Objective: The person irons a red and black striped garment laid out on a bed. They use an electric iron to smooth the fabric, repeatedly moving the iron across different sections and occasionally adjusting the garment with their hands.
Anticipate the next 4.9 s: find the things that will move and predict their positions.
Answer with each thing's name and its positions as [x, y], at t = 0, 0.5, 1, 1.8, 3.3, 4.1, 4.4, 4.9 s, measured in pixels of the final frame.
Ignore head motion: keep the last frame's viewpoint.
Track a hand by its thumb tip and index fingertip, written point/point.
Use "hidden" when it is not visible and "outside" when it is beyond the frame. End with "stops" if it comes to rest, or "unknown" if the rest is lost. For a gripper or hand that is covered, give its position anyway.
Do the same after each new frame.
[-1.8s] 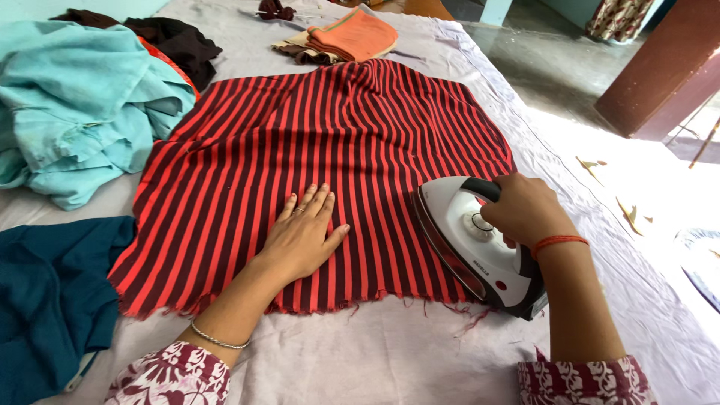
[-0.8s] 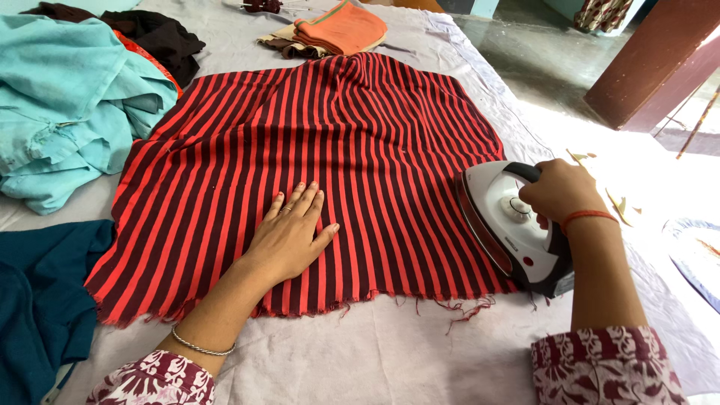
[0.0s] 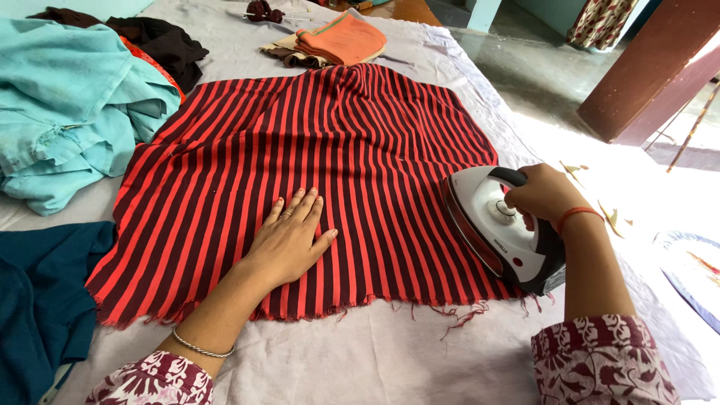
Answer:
white and black electric iron: [503, 227] [478, 246] [454, 243] [368, 267] [287, 266] [270, 250] [292, 237] [232, 220]
left hand: [332, 230]/[315, 199] [332, 230]/[314, 198] [321, 224]/[311, 194] [256, 223]/[248, 198] [108, 176]/[129, 164] [79, 171]/[100, 162] [126, 171]/[148, 156] [116, 175]/[134, 160]
right hand: [512, 201]/[517, 206] [481, 225]/[491, 228] [454, 226]/[447, 212] [377, 246]/[371, 243] [288, 245]/[282, 237] [272, 230]/[259, 218] [297, 211]/[294, 206] [230, 193]/[218, 185]

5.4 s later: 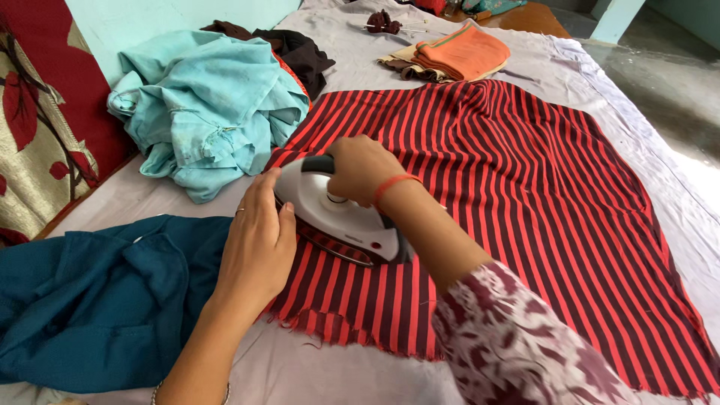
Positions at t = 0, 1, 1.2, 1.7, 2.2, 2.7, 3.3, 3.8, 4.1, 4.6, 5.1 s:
white and black electric iron: [340, 214] [348, 196] [372, 205] [461, 230] [368, 211] [424, 218] [452, 238] [356, 230] [346, 261] [381, 229] [364, 223]
left hand: [287, 207]/[272, 171] [305, 243]/[291, 213] [303, 242]/[290, 216] [302, 242]/[287, 217] [303, 241]/[290, 215] [308, 244]/[300, 212] [310, 246]/[302, 213] [271, 220]/[269, 173] [256, 211]/[262, 166] [262, 212]/[270, 173] [266, 213]/[271, 175]
right hand: [345, 183]/[337, 179] [359, 167]/[348, 166] [383, 174]/[373, 172] [472, 203]/[465, 201] [381, 182]/[372, 181] [438, 186]/[425, 184] [465, 215]/[459, 213] [363, 205]/[353, 203] [349, 240]/[344, 234] [389, 201]/[379, 189] [377, 196]/[367, 196]

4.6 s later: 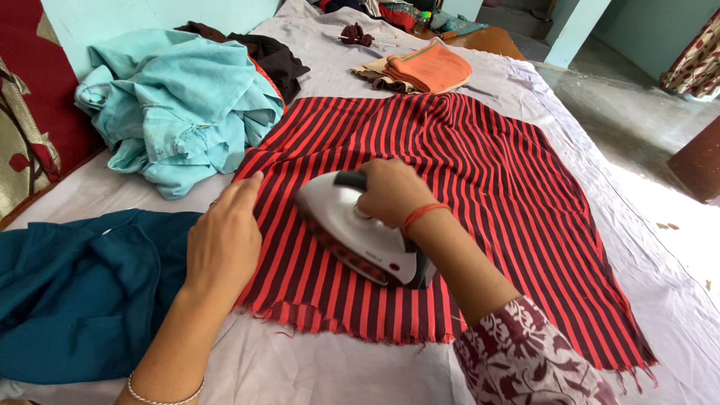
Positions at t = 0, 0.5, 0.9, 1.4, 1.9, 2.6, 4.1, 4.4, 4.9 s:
white and black electric iron: [362, 228] [345, 222] [333, 211] [317, 211] [367, 270] [408, 236] [406, 215] [388, 233] [360, 217]
red and black striped garment: [439, 200] [439, 200] [439, 200] [439, 200] [439, 200] [439, 200] [439, 200] [430, 167] [433, 189]
left hand: [247, 210]/[255, 172] [250, 211]/[256, 174] [252, 207]/[256, 172] [246, 209]/[250, 173] [269, 215]/[269, 187] [306, 247]/[285, 213] [316, 211]/[305, 186] [259, 187]/[254, 174] [236, 202]/[229, 186]
right hand: [369, 202]/[360, 191] [358, 197]/[349, 197] [349, 185]/[341, 184] [327, 185]/[317, 184] [380, 250]/[369, 240] [426, 208]/[416, 209] [416, 191]/[410, 192] [402, 210]/[396, 209] [370, 189]/[363, 191]

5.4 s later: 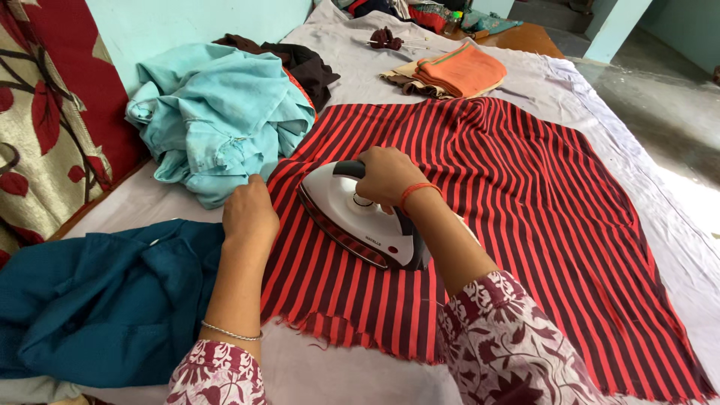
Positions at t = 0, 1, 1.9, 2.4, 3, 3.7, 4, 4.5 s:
white and black electric iron: [360, 215] [355, 274] [364, 296] [377, 255] [415, 232] [470, 248] [477, 248] [532, 266]
red and black striped garment: [461, 208] [458, 216] [458, 218] [456, 213] [478, 235] stops
left hand: [260, 207]/[255, 190] [253, 205]/[259, 192] [254, 202]/[260, 193] [257, 203]/[260, 198] [304, 208]/[299, 193] [388, 236]/[370, 203] [391, 239]/[374, 204] [391, 242]/[373, 206]
right hand: [373, 188]/[366, 188] [366, 248]/[360, 243] [376, 270]/[367, 263] [383, 230]/[375, 219] [426, 204]/[420, 198] [481, 218]/[472, 210] [489, 217]/[482, 218] [547, 236]/[536, 237]

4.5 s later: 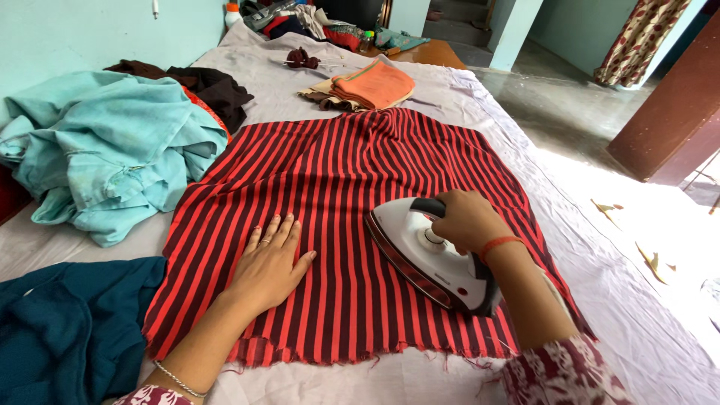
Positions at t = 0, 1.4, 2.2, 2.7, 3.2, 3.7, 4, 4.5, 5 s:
white and black electric iron: [432, 253] [535, 276] [589, 290] [608, 289] [656, 308] [670, 302] stops
red and black striped garment: [354, 225] [354, 225] [354, 225] [354, 225] [354, 225] [354, 225] [378, 239] [376, 243] [386, 269]
left hand: [312, 252]/[292, 219] [310, 256]/[293, 224] [310, 258]/[293, 227] [308, 260]/[291, 229] [307, 260]/[292, 228] [237, 236]/[221, 216] [195, 238]/[149, 232] [226, 239]/[197, 213] [189, 276]/[177, 227]
right hand: [444, 224]/[438, 226] [545, 248]/[543, 246] [608, 262]/[605, 264] [628, 264]/[625, 269] [681, 283]/[678, 283] [573, 269]/[577, 261] [550, 280]/[574, 298] [555, 276]/[559, 264] [662, 324]/[649, 317]

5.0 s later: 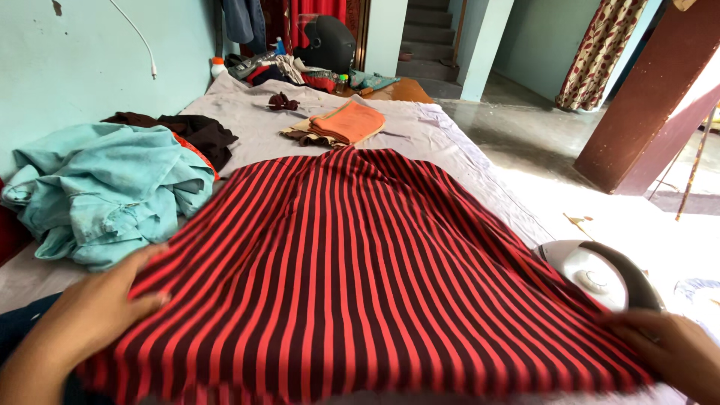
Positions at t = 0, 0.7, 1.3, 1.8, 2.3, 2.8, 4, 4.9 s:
white and black electric iron: [596, 281] [596, 281] [596, 281] [596, 281] [596, 281] [596, 281] [506, 287] [526, 279]
red and black striped garment: [349, 276] [351, 295] [351, 282] [363, 281] stops
left hand: [168, 297]/[156, 251] [215, 252]/[214, 229] [222, 225]/[209, 231] [212, 210]/[199, 205] [314, 237]/[308, 219] [353, 289]/[339, 254] stops
right hand: [604, 313]/[594, 308] [539, 255]/[531, 244] [502, 245]/[493, 241] [530, 235]/[534, 237] [425, 258]/[424, 232] [534, 275]/[541, 257] [493, 249]/[508, 267] [513, 238]/[537, 264]

